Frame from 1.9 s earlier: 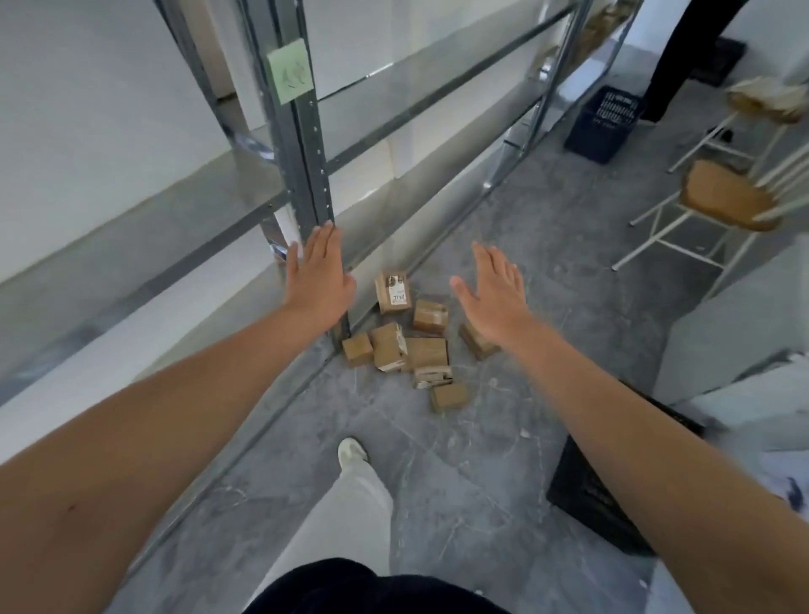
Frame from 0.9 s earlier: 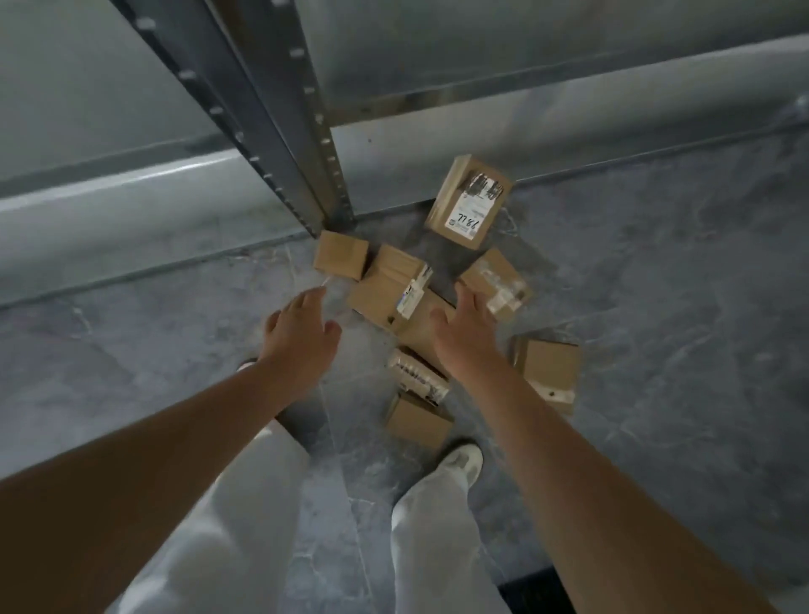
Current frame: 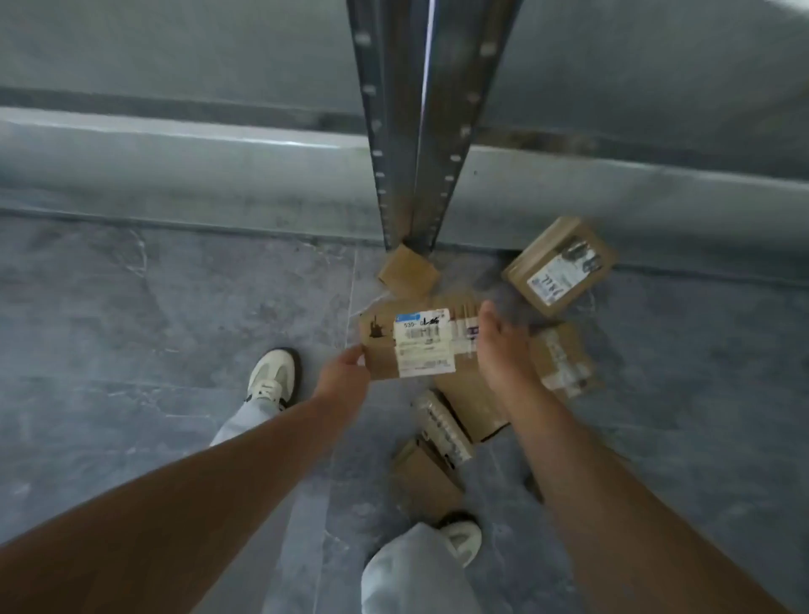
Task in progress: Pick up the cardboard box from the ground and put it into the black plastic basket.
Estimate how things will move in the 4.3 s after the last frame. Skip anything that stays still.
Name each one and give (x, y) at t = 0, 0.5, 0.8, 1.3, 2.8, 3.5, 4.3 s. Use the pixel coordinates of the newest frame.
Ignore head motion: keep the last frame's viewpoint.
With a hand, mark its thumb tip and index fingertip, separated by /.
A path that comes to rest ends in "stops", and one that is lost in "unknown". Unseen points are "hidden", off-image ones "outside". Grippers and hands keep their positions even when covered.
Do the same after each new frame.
cardboard box with blue and white label: (422, 339) hidden hidden hidden outside outside outside

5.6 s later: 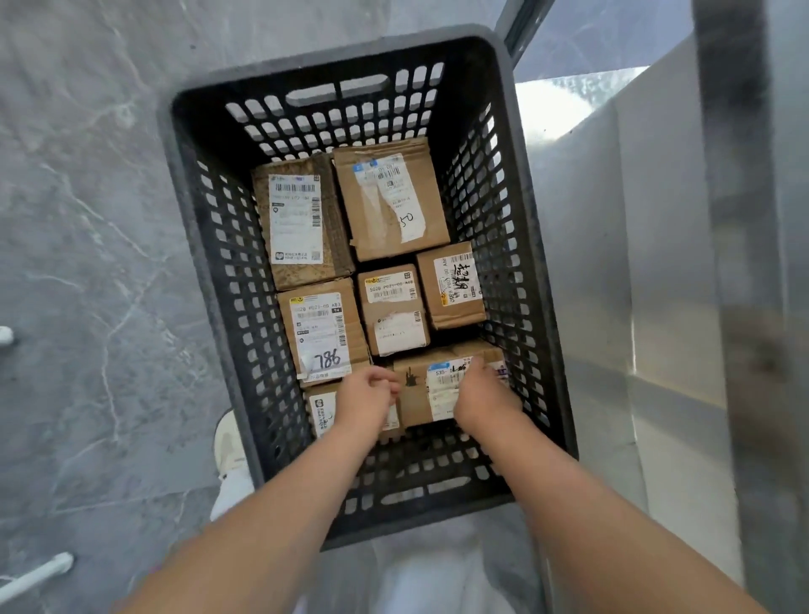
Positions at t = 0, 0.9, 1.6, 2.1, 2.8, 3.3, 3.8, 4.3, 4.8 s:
cardboard box with blue and white label: (447, 384) (445, 408) stops

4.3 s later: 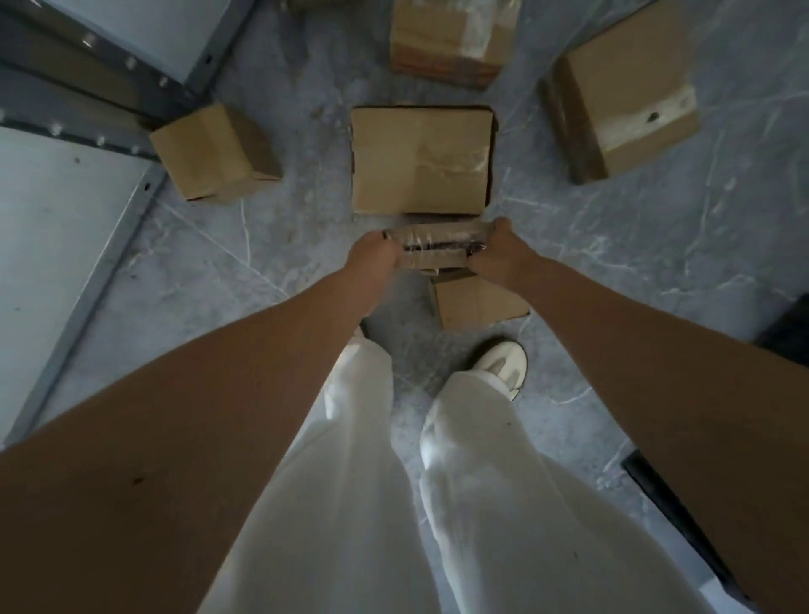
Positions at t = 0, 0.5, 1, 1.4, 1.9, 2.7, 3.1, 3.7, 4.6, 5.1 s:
flat cardboard box with white labels: (439, 244) hidden hidden hidden hidden outside outside outside outside outside

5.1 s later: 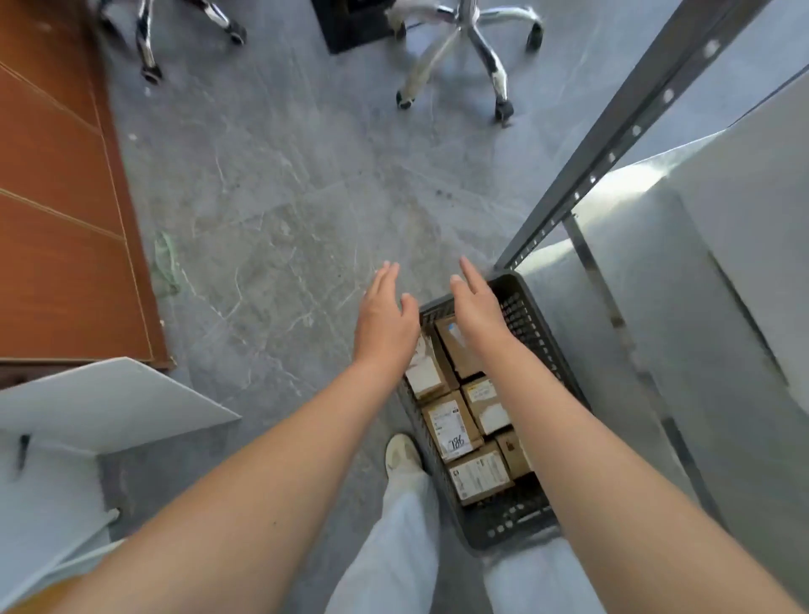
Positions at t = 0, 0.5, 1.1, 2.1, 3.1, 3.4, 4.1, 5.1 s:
left hand: (403, 295)/(393, 265) outside unknown
right hand: (454, 278)/(461, 257) outside unknown

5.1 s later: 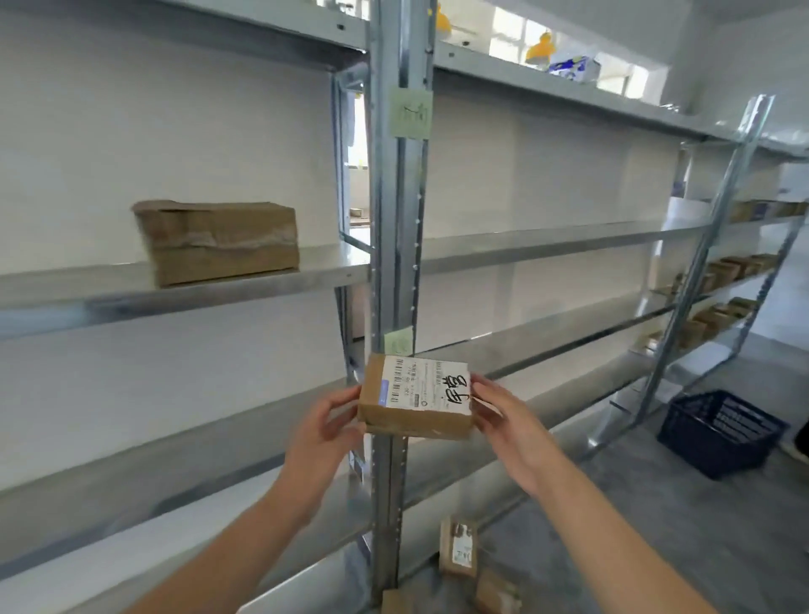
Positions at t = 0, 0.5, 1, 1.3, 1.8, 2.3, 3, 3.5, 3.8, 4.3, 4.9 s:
small cardboard box with handwritten characters: (417, 396) outside hidden hidden hidden hidden outside outside outside hidden hidden
left hand: (364, 428)/(362, 394) outside unknown
right hand: (471, 391)/(460, 381) outside unknown

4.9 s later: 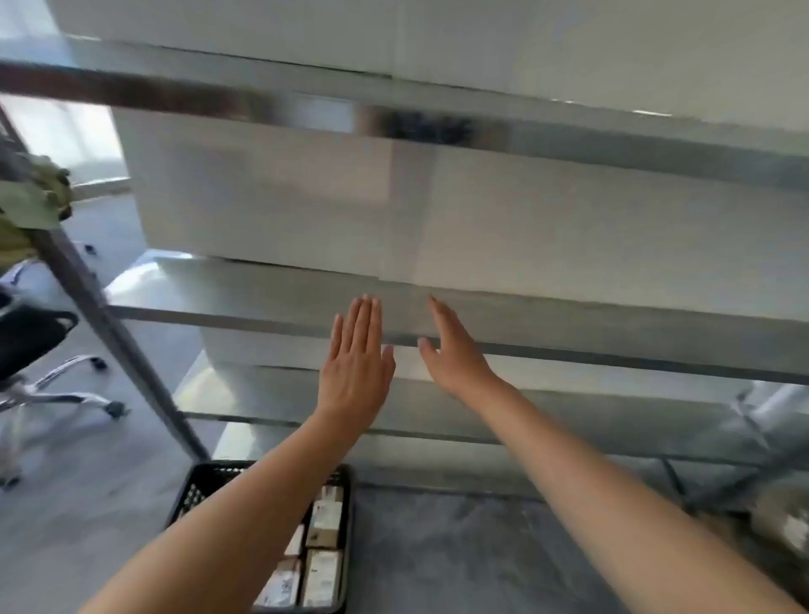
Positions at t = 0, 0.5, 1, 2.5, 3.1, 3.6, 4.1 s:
cardboard box with scribbled label marked 7786: (784, 516) (784, 516) (784, 516) (784, 516) (784, 516) (784, 516) (803, 533)
left hand: (388, 344)/(369, 300) outside outside outside outside outside outside/(806, 507)
right hand: (423, 339)/(432, 295) outside outside outside outside outside outside/(808, 554)

